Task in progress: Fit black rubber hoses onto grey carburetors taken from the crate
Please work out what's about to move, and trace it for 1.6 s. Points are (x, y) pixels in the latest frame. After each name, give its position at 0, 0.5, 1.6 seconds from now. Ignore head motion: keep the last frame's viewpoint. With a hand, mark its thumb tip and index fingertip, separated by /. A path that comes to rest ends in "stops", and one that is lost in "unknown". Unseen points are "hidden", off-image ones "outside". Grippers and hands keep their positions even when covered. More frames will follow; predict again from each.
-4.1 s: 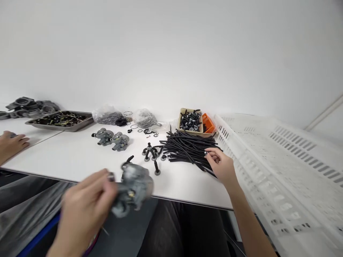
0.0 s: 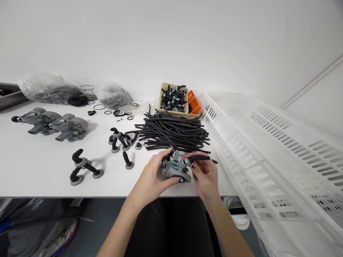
grey carburetor: (176, 166) (185, 165) (187, 166)
black rubber hose with grey metal cap: (197, 158) (205, 155) (207, 156)
left hand: (177, 176)/(172, 149) (187, 174)/(182, 146) (192, 174)/(184, 147)
right hand: (192, 161)/(193, 153) (202, 158)/(203, 148) (203, 158)/(205, 151)

